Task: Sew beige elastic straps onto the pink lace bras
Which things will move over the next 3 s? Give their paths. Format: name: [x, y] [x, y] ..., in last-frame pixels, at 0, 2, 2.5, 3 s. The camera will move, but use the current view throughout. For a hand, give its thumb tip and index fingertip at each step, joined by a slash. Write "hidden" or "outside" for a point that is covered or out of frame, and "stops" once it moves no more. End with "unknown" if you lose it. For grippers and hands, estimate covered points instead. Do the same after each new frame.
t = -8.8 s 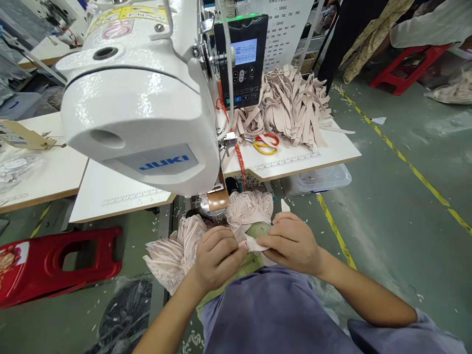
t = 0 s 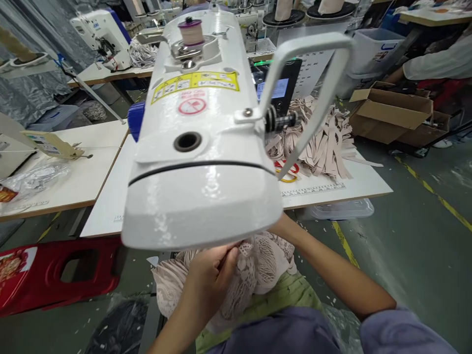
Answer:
pink lace bra: [249, 269] [260, 255] [261, 254] [242, 262]
left hand: [232, 249]/[242, 244] [250, 257]/[246, 234] [248, 257]/[246, 235] [213, 242]/[213, 243]

